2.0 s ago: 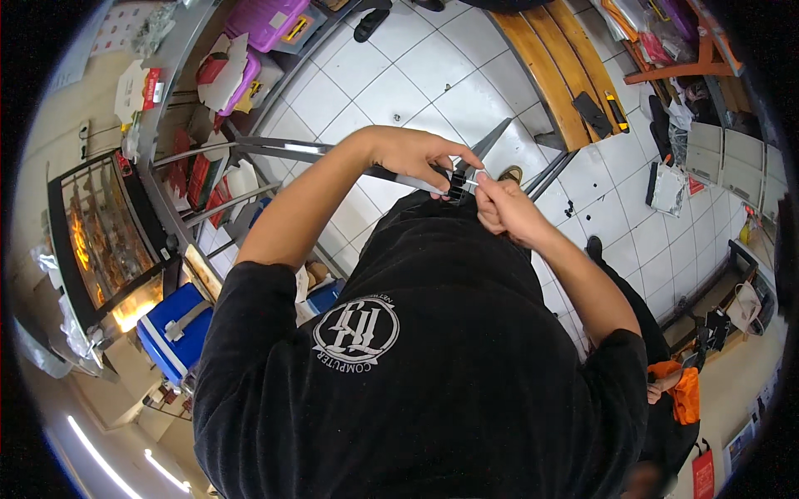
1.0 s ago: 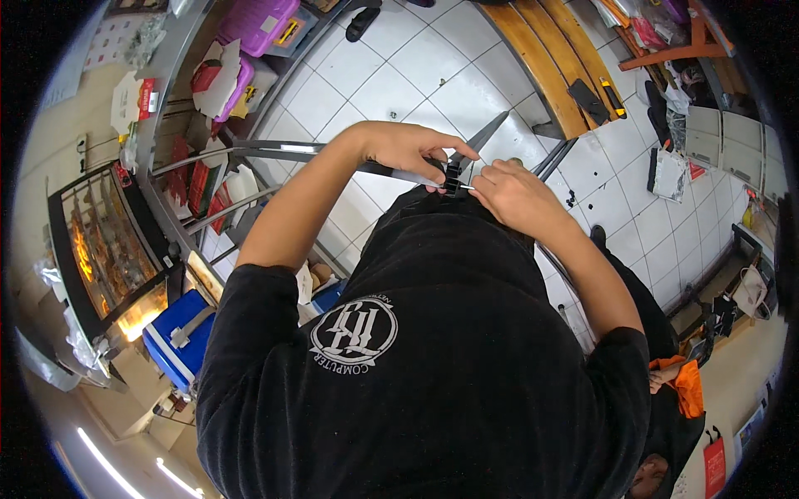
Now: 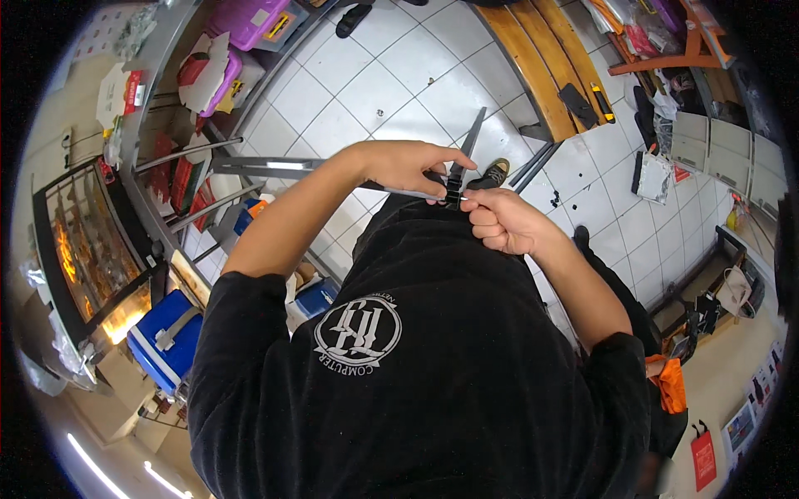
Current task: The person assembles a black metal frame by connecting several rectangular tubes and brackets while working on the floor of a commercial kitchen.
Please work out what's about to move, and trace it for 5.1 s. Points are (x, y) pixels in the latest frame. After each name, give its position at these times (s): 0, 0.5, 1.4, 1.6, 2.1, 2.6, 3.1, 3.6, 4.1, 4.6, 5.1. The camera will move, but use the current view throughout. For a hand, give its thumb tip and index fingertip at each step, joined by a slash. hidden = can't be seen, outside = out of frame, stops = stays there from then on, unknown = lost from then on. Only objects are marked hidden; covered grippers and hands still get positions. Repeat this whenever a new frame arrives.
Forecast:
black metal tube frame: (306, 167) (399, 195) (302, 186) (268, 175) (305, 151) (363, 142) (424, 187) (418, 210) (444, 190) (441, 194) (567, 193)
small silver hex key: (463, 198) (555, 131) (535, 76) (534, 69) (534, 69) (534, 69) (534, 69) (534, 69) (534, 69) hidden hidden
left hand: (440, 197)/(471, 170) (397, 213)/(425, 180) (283, 196)/(269, 184) (251, 138)/(248, 126) (172, 25)/(191, 11) (190, 71)/(204, 56) (253, 161)/(258, 154) (494, 238)/(515, 200) (496, 229)/(498, 204) (497, 241)/(508, 207) (569, 219)/(543, 176)
right hand: (467, 192)/(473, 206) (549, 140)/(550, 140) (528, 81)/(543, 76) (535, 108)/(545, 106) (429, 245)/(398, 250) (485, 249)/(492, 225) (584, 242)/(571, 237) (573, 226)/(560, 218) (586, 114)/(590, 112) (567, 114)/(569, 112) (492, 238)/(492, 233)

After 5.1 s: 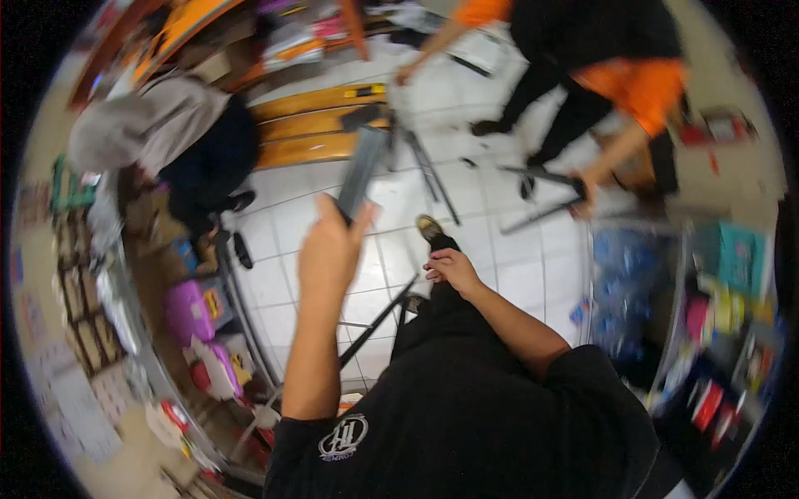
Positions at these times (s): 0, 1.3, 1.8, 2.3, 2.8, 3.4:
black metal tube frame: (350, 200) (508, 224) (506, 223) (508, 219) (516, 214) (519, 215)
small black bolt: hidden (592, 170) (595, 181) (591, 191) (596, 186) (593, 179)
left hand: (371, 207)/(332, 217) (521, 224)/(488, 236) (517, 224)/(490, 235) (518, 225)/(491, 230) (529, 215)/(491, 220) (527, 216)/(496, 218)
right hand: (435, 259)/(435, 255) (599, 171)/(594, 175) (600, 182)/(599, 186) (597, 189)/(594, 190) (600, 190)/(598, 179) (598, 184)/(594, 176)

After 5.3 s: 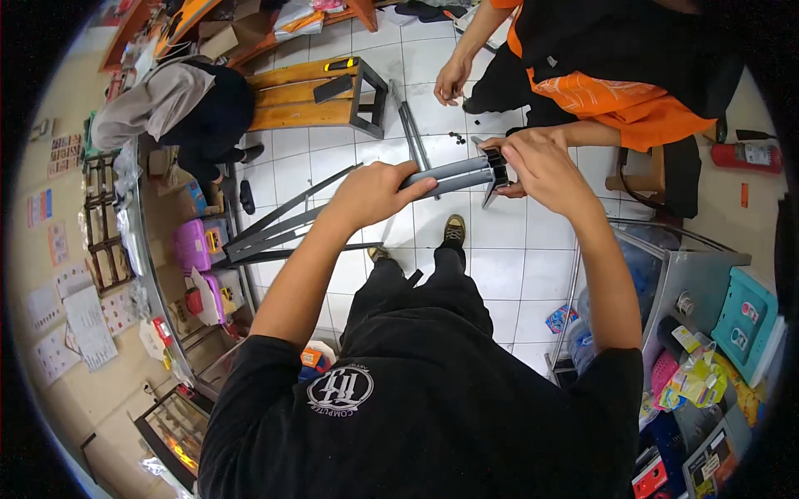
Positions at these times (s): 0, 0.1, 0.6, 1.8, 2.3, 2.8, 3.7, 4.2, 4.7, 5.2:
black metal tube frame: (315, 218) (312, 219) (311, 222) (313, 223) (421, 196) (419, 203) (411, 206) (405, 212) (327, 225) (407, 210)
left hand: (434, 185)/(408, 188) (436, 186)/(408, 190) (438, 186)/(410, 188) (439, 188)/(411, 204) (426, 194)/(402, 208) (467, 200)/(459, 209) (494, 198)/(481, 215) (505, 194)/(493, 210) (520, 186)/(507, 202) (519, 184)/(505, 201)
right hand: (507, 161)/(507, 155) (508, 163)/(507, 156) (508, 157)/(507, 157) (529, 177)/(531, 175) (516, 195)/(520, 184) (513, 203)/(520, 188) (517, 201)/(526, 196) (531, 196)/(531, 192) (544, 187)/(542, 180) (541, 182)/(537, 181)

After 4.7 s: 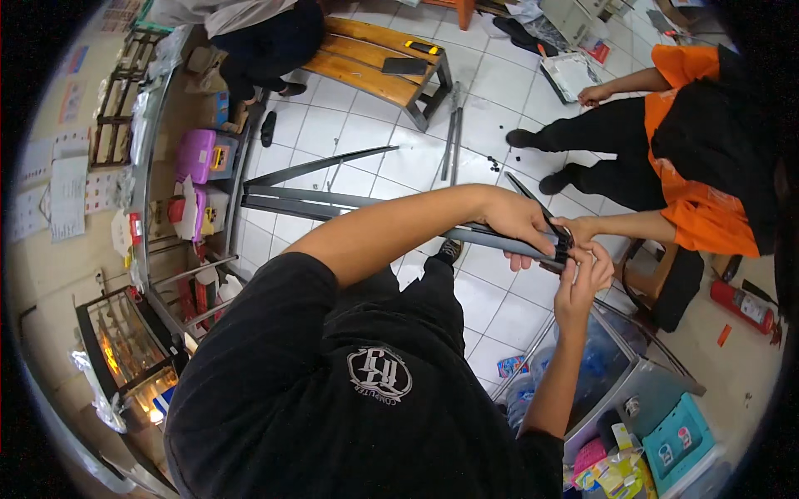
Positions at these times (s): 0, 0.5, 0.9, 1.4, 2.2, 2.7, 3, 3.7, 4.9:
black metal tube frame: (356, 205) (441, 226) (364, 208) (422, 218) (459, 304) (500, 355) (504, 377) (455, 377) (515, 235)
small silver hex key: hidden hidden hidden hidden hidden (363, 79) (366, 79) hidden (576, 229)
left hand: (553, 254)/(532, 259) (553, 252)/(531, 257) (554, 252)/(533, 254) (531, 217)/(510, 202) (360, 83)/(361, 79) (374, 86)/(371, 81) (377, 88)/(373, 84) (375, 87)/(371, 84) (577, 252)/(583, 222)
right hand: (569, 261)/(570, 254) (570, 256)/(565, 253) (576, 256)/(570, 254) (585, 261)/(585, 254) (614, 291)/(636, 293) (623, 332)/(636, 328) (619, 361)/(634, 336) (631, 333)/(634, 322) (577, 265)/(595, 238)

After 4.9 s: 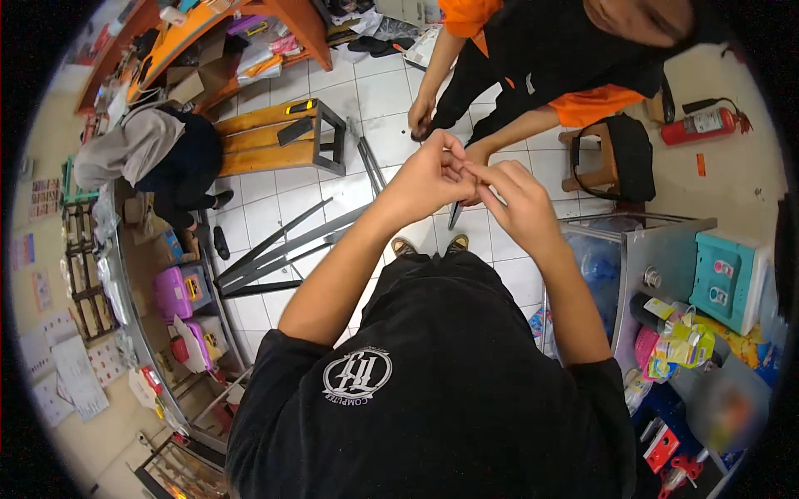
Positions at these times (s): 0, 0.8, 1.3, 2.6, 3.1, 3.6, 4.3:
small silver hex key: (457, 167) (472, 168) (468, 188) (480, 172) stops
left hand: (473, 183)/(464, 158) (451, 171)/(449, 170) (468, 168)/(467, 163) (470, 178)/(462, 173) (477, 178)/(469, 181) stops
right hand: (481, 193)/(473, 162) (476, 169)/(474, 167) (474, 179)/(473, 181) (479, 160)/(473, 159) (477, 161)/(478, 178) (481, 169)/(482, 182) (483, 158)/(480, 168)

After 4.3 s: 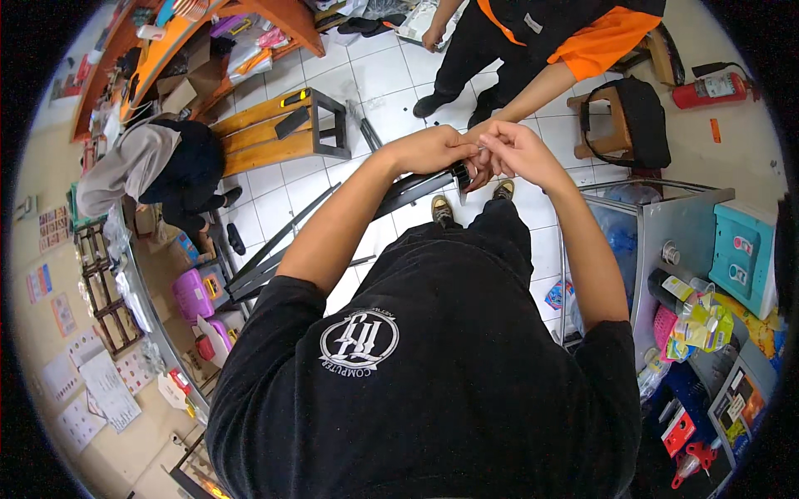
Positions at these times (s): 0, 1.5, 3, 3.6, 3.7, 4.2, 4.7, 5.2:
right hand: (482, 136)/(479, 146) (486, 152)/(483, 144) (489, 144)/(487, 153) (487, 138)/(481, 135) (489, 144)/(485, 135) (487, 140)/(506, 162) (492, 151)/(488, 138) (492, 160)/(491, 154)

